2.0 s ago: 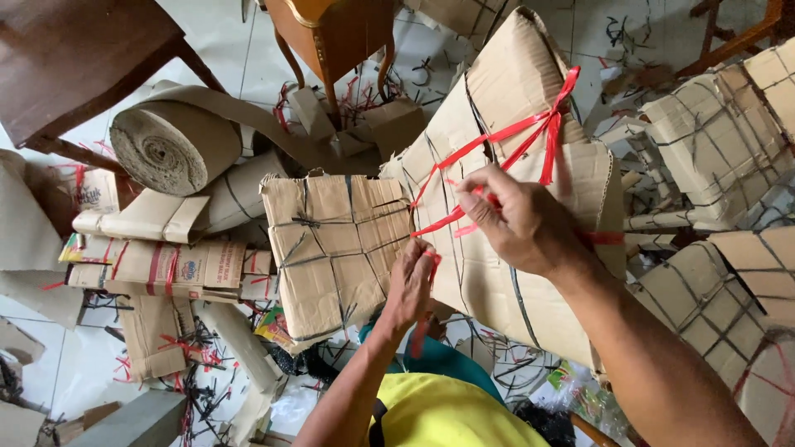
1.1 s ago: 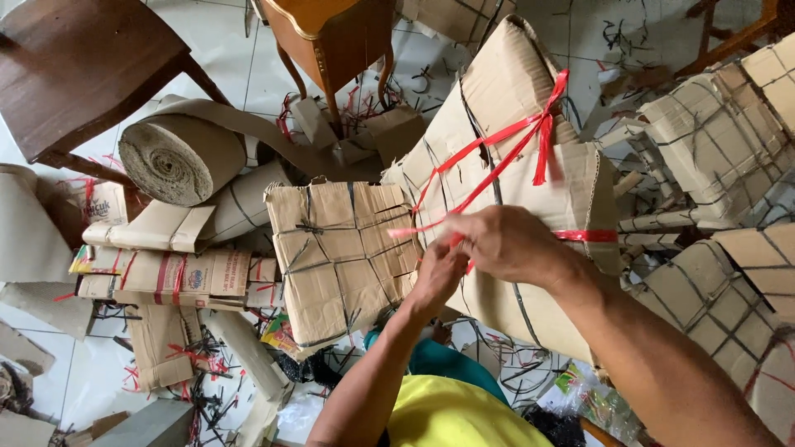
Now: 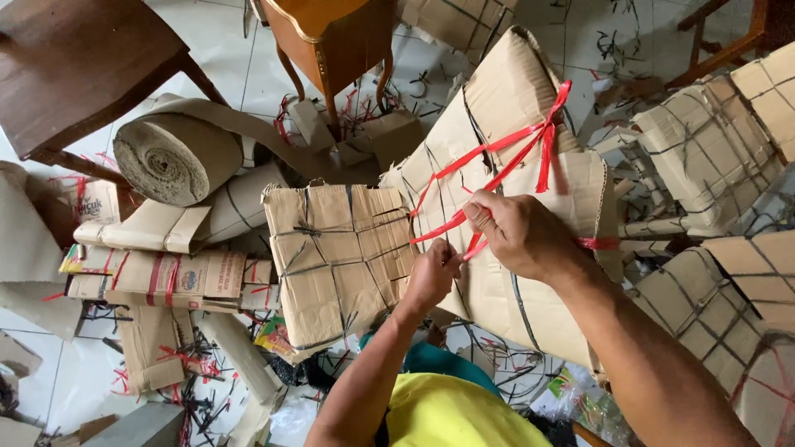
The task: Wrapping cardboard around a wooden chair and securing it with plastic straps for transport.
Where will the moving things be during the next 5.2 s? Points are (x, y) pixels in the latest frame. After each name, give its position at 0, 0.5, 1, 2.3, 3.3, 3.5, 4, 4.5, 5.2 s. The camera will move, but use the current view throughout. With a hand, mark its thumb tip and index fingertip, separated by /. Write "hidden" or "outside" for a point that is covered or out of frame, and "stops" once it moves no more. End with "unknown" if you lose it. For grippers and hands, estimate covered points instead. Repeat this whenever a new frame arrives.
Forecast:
red plastic strap: (457, 228) (455, 220) (467, 224) (526, 241) (534, 238) (531, 245) (525, 239) (518, 245) (667, 255)
left hand: (463, 257)/(456, 261) (440, 260)/(441, 255) (439, 252)/(423, 239) (506, 256)/(506, 256) (534, 245)/(520, 252) (526, 254)/(516, 245) (509, 245)/(492, 246) (508, 252)/(490, 233) (505, 248)/(517, 242)
right hand: (468, 208)/(480, 229) (476, 192)/(481, 217) (503, 183)/(494, 207) (527, 244)/(541, 253) (545, 229)/(554, 239) (549, 225)/(553, 230) (554, 229)/(557, 221) (570, 236)/(562, 226) outside

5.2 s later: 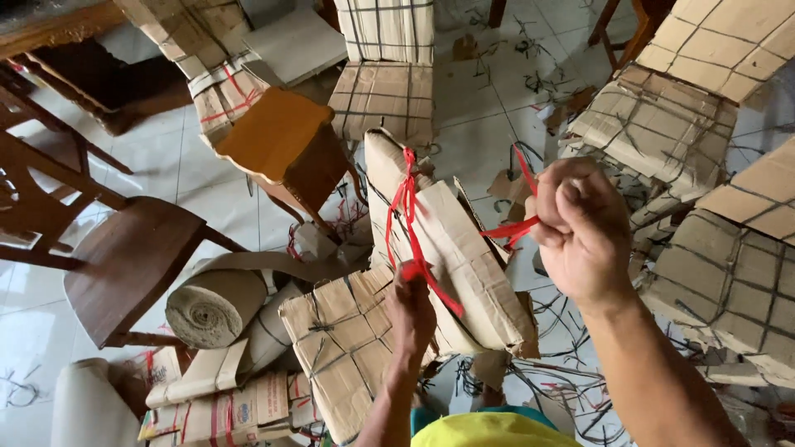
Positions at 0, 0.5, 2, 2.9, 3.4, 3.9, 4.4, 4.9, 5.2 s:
red plastic strap: (497, 236) (422, 246) (431, 263) (416, 267) (398, 281) (406, 259) (406, 253) (405, 256) (398, 261)
left hand: (418, 277)/(430, 268) (423, 263)/(444, 248) (451, 270)/(451, 255) (414, 267)/(439, 269) (374, 260)/(393, 273) (440, 287)/(435, 284) (412, 281)/(425, 276) (390, 303)/(415, 294) (394, 292)/(422, 285)
right hand: (565, 188)/(549, 176) (428, 173)/(414, 167) (447, 228)/(441, 251) (422, 242)/(415, 256) (420, 278)/(426, 285) (413, 258)/(425, 270) (402, 245)/(411, 256) stops

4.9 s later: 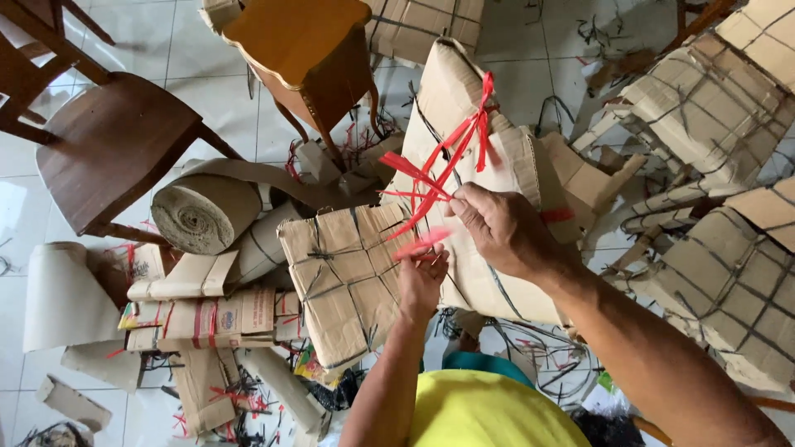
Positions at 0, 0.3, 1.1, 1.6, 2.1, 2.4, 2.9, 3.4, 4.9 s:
red plastic strap: (432, 205) (426, 210) (407, 217) (410, 228) (412, 233) (412, 226) (409, 234) (427, 257) (492, 202)
left hand: (397, 250)/(426, 245) (408, 241)/(435, 237) (344, 269)/(361, 274) (405, 283)/(407, 273) (416, 284)/(417, 284) (422, 271)/(421, 278) (398, 255)/(402, 268) (406, 266)/(411, 283) (456, 150)/(474, 170)
right hand: (451, 199)/(455, 213) (448, 199)/(454, 215) (438, 210)/(447, 225) (430, 203)/(438, 219) (428, 197)/(432, 215) (431, 197)/(436, 212) (533, 160)/(515, 159) (587, 127)/(570, 137) (498, 198)/(496, 202)

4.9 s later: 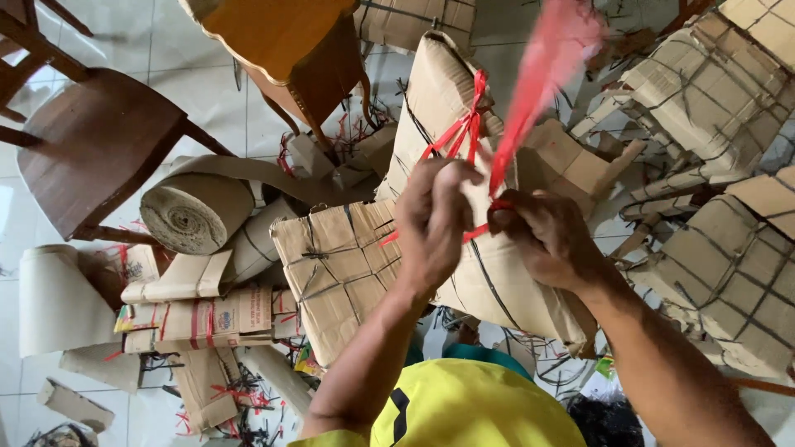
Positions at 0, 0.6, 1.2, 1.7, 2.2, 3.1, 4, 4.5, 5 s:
red plastic strap: (487, 217) (507, 225) (504, 222) (499, 225) (498, 222) (497, 224) (500, 226) stops
left hand: (447, 167)/(467, 185) (422, 242)/(424, 244) (424, 263)/(425, 258) (425, 257)/(421, 261) (420, 259)/(421, 261) (417, 258)/(417, 260) (418, 257)/(421, 256) (407, 247)/(414, 252) (423, 251)/(422, 256)
right hand: (493, 212)/(491, 215) (498, 198)/(494, 216) (499, 192)/(499, 209) (494, 195)/(492, 212) (499, 193)/(497, 207) (496, 191)/(499, 207) (495, 187)/(498, 204) stops

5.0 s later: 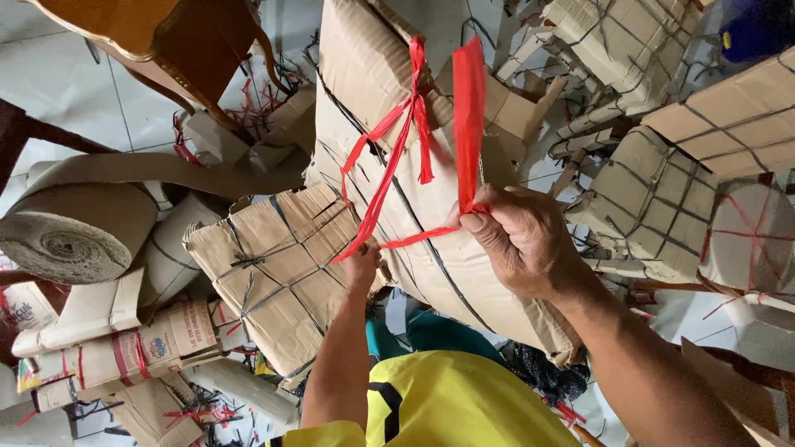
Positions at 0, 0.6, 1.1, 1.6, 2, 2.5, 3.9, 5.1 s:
red plastic strap: (462, 219) (454, 225) (446, 228) (415, 230) (401, 279) (425, 251) (454, 242) (443, 235)
left hand: (376, 244)/(375, 250) (371, 250)/(372, 247) (361, 249)/(358, 250) (357, 254)/(352, 258) (381, 256)/(379, 250) (425, 283)/(426, 268) (416, 240)/(398, 233) (410, 248)/(396, 253)
right hand: (464, 212)/(468, 227) (468, 213)/(464, 223) (471, 210)/(465, 222) (471, 211)/(460, 217) (469, 214)/(442, 204) (456, 240)/(424, 224) (475, 233)/(481, 238) (474, 223)/(485, 237)

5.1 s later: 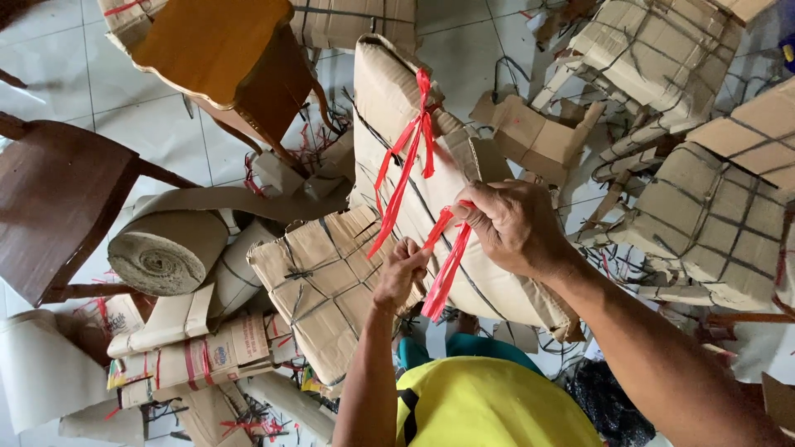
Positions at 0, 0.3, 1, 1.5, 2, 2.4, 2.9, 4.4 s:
red plastic strap: (447, 230) (445, 226) (417, 262) (414, 217) (475, 192) (470, 198) (470, 193) (458, 264)
left hand: (426, 250)/(413, 254) (423, 247)/(417, 251) (366, 254)/(359, 244) (407, 255)/(403, 239) (445, 165)/(450, 154) (435, 227)/(430, 222) (429, 237)/(427, 228) (445, 266)/(429, 292)
right hand: (455, 202)/(468, 216) (451, 205)/(457, 211) (463, 203)/(452, 200) (451, 218)/(442, 211) (471, 208)/(478, 224) (470, 202)/(466, 209) (473, 188)/(467, 187) (556, 162)/(499, 176)

